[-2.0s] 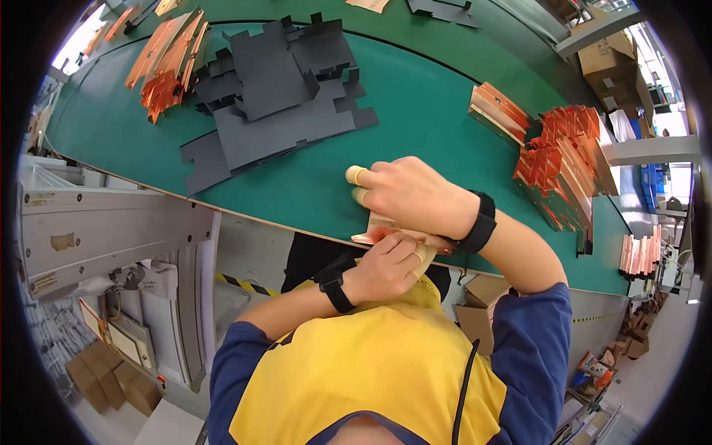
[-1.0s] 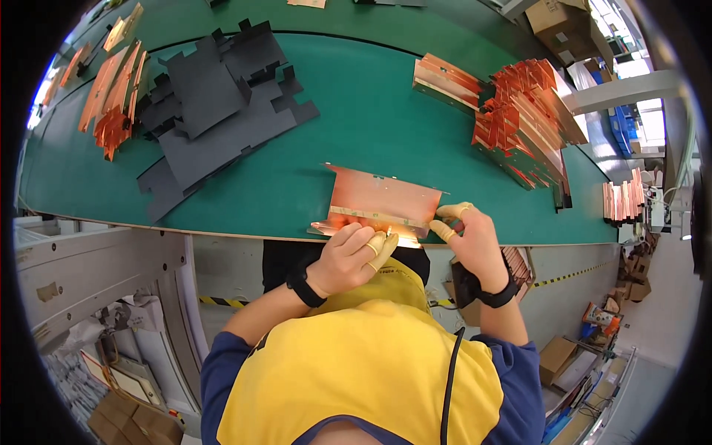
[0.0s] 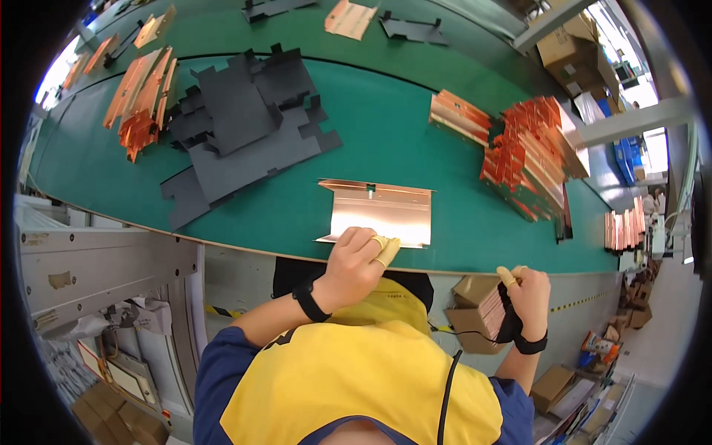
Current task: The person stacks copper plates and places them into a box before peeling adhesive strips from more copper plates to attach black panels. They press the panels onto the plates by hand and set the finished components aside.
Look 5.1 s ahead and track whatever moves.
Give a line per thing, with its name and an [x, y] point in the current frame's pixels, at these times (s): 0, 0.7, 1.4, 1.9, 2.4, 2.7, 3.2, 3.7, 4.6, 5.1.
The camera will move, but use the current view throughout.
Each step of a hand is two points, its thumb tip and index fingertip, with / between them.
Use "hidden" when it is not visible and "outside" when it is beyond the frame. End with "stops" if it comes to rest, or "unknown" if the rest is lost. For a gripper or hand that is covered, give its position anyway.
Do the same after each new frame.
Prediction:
copper plate: [380, 215] [354, 202] [354, 195] [354, 195] [354, 195] [350, 194] [361, 209] [378, 243] [365, 243] [365, 242]
black panel: [414, 30] [430, 39] [479, 142] [464, 174] [426, 182] [447, 206] [409, 177] [364, 204] stops
tan adhesive backing strip: [379, 244] [379, 244] [345, 152] [343, 129] hidden hidden hidden hidden hidden hidden
left hand: [377, 256]/[394, 240] [368, 242]/[373, 228] [334, 158]/[329, 158] [332, 169]/[327, 170] [275, 326]/[267, 312] [351, 244]/[357, 220] [356, 254]/[365, 239] [352, 252]/[352, 238] stops
right hand: [505, 273]/[512, 272] [402, 41]/[409, 39] [499, 184]/[503, 166] [479, 217]/[490, 199] [477, 190]/[485, 176] [486, 222]/[493, 211] [473, 197]/[476, 190] [422, 206]/[420, 194] [425, 212]/[410, 203] [422, 219]/[408, 210]

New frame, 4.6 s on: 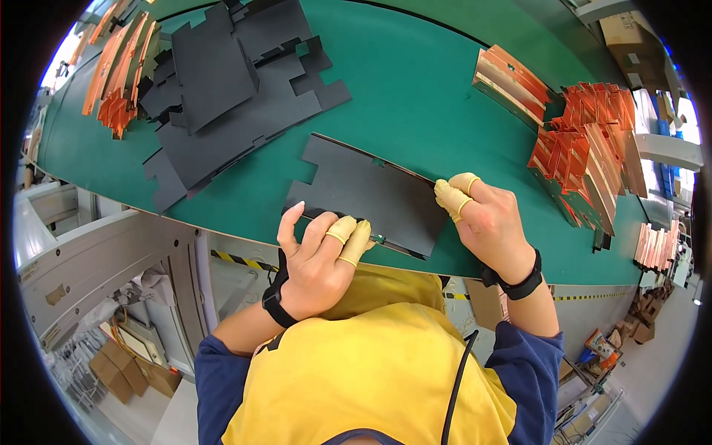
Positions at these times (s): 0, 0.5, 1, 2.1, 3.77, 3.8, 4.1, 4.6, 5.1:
copper plate: [374, 237] [374, 238] [390, 167] [341, 202] [602, 202] [600, 200] [597, 210] [608, 236] [608, 236]
black panel: [367, 197] [367, 196] [375, 192] [365, 195] [599, 176] [598, 175] [600, 187] hidden hidden
left hand: [362, 240]/[361, 227] [361, 239]/[361, 226] [357, 228]/[363, 203] [325, 191]/[319, 168] [349, 202]/[351, 184] [349, 202]/[352, 184] [344, 206]/[346, 188] [319, 204]/[319, 188] [332, 210]/[330, 198]
right hand: [456, 201]/[438, 190] [451, 209]/[435, 196] [416, 232]/[398, 194] [377, 229]/[379, 150] [586, 222]/[618, 210] [585, 221]/[617, 208] [584, 216]/[611, 216] [620, 47]/[623, 57] [508, 10]/[514, 15]

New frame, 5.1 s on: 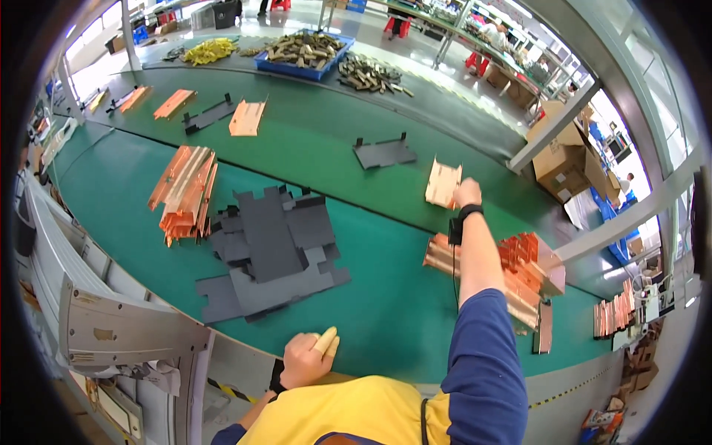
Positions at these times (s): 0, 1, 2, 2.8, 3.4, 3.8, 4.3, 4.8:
copper plate: [443, 184] [370, 344] [373, 346] [360, 319] [363, 325] [356, 342] [360, 364] [358, 366]
black panel: [385, 152] [385, 152] [385, 152] [385, 152] [396, 175] [377, 314] [364, 337] [364, 336]
tan adhesive backing strip: [436, 182] [372, 334] hidden hidden hidden hidden hidden hidden
tan adhesive backing strip: [449, 186] [449, 186] [370, 351] hidden hidden hidden hidden hidden
left hand: [334, 340]/[335, 332] [365, 379]/[377, 366] [363, 380]/[377, 369] [355, 351]/[363, 340] [356, 361]/[366, 347] [355, 368]/[366, 359] [355, 365]/[354, 355] [355, 364]/[353, 355]
right hand: [455, 187]/[460, 188] [413, 338]/[414, 335] [412, 359]/[414, 355] [448, 275]/[447, 265] [426, 194]/[429, 200] [426, 323]/[426, 316] [411, 337]/[410, 328] [410, 343]/[406, 334]

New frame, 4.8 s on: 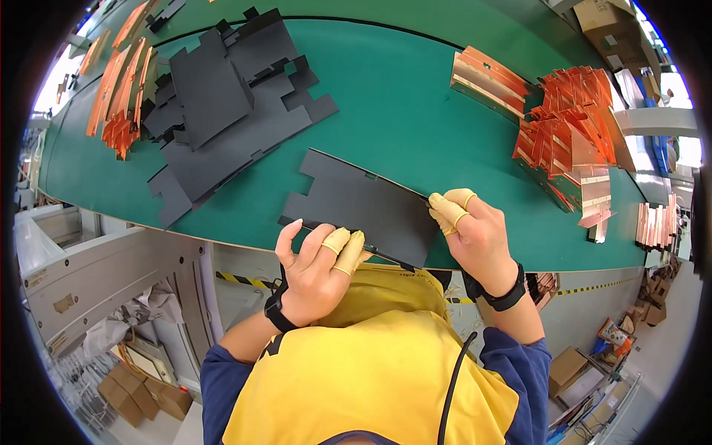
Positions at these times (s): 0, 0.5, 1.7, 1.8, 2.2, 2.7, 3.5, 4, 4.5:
copper plate: [368, 249] [369, 248] [370, 249] [369, 251] [361, 178] [363, 180] [348, 247] [622, 224] [609, 211]
black panel: [362, 209] [364, 209] [362, 209] [361, 210] [358, 211] [363, 216] [357, 221] [625, 230] [610, 214]
left hand: [360, 249]/[356, 236] [359, 250]/[355, 237] [360, 250]/[355, 238] [358, 250]/[354, 236] [360, 254]/[361, 240] [324, 240]/[350, 202] [271, 220]/[271, 196] [346, 216]/[346, 198] [367, 217]/[369, 201]
right hand: [438, 213]/[431, 200] [445, 213]/[429, 201] [439, 228]/[423, 215] [435, 230]/[423, 218] [416, 236]/[403, 211] [402, 246]/[385, 204] [368, 245]/[365, 169] [609, 237]/[642, 235] [592, 217]/[602, 199]

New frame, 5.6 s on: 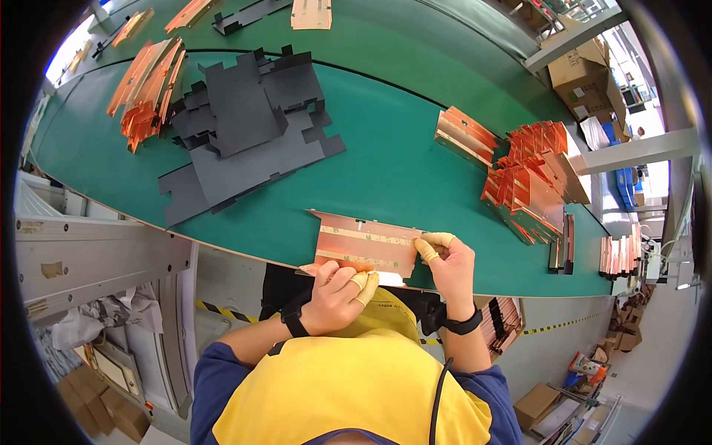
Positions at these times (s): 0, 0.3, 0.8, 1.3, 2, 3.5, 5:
copper plate: [366, 248] [365, 246] [372, 246] [372, 243] [353, 218] [345, 248] [361, 270]
black panel: [243, 106] [243, 106] [243, 106] [243, 106] [243, 106] [368, 217] [354, 239]
tan adhesive backing strip: [362, 259] [362, 259] [362, 259] [402, 275] hidden hidden hidden
left hand: [364, 284]/[374, 276] [367, 283]/[376, 273] [364, 288]/[374, 273] [365, 283]/[379, 269] [364, 260]/[371, 246] [338, 282]/[350, 273] [343, 275]/[348, 262]
right hand: [420, 241]/[422, 235] [409, 249]/[414, 251] [435, 275]/[437, 272] [430, 292]/[438, 295] [304, 108]/[278, 98] [437, 222]/[435, 211] [418, 238]/[411, 231]

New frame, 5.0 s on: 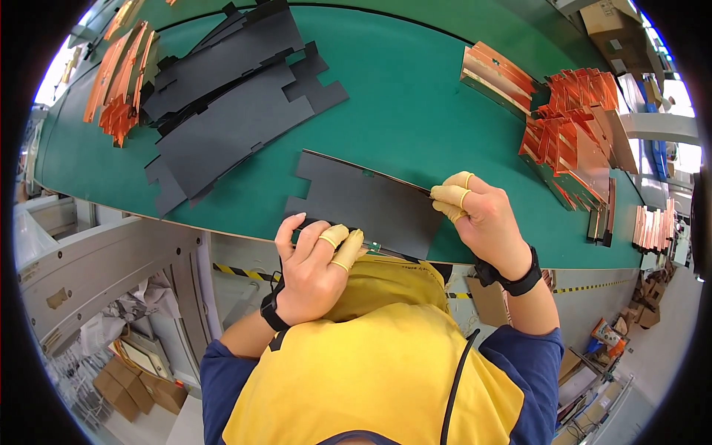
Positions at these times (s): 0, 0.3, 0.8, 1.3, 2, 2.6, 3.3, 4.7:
copper plate: [373, 247] [372, 247] [373, 249] [369, 172] [377, 175] [364, 249] [533, 250] [638, 221]
black panel: [365, 207] [365, 207] [364, 208] [363, 204] [364, 205] [365, 208] [536, 161] [643, 185]
left hand: [355, 248]/[359, 236] [355, 248]/[360, 236] [356, 248]/[357, 235] [353, 242]/[356, 231] [311, 221]/[344, 181] [286, 209]/[289, 187] [494, 230]/[503, 186] [321, 202]/[319, 184]
right hand: [442, 203]/[434, 196] [442, 205]/[432, 197] [442, 214]/[429, 208] [414, 236]/[411, 202] [412, 245]/[404, 201] [379, 245]/[386, 174] [528, 257]/[502, 219] [515, 25]/[519, 34]

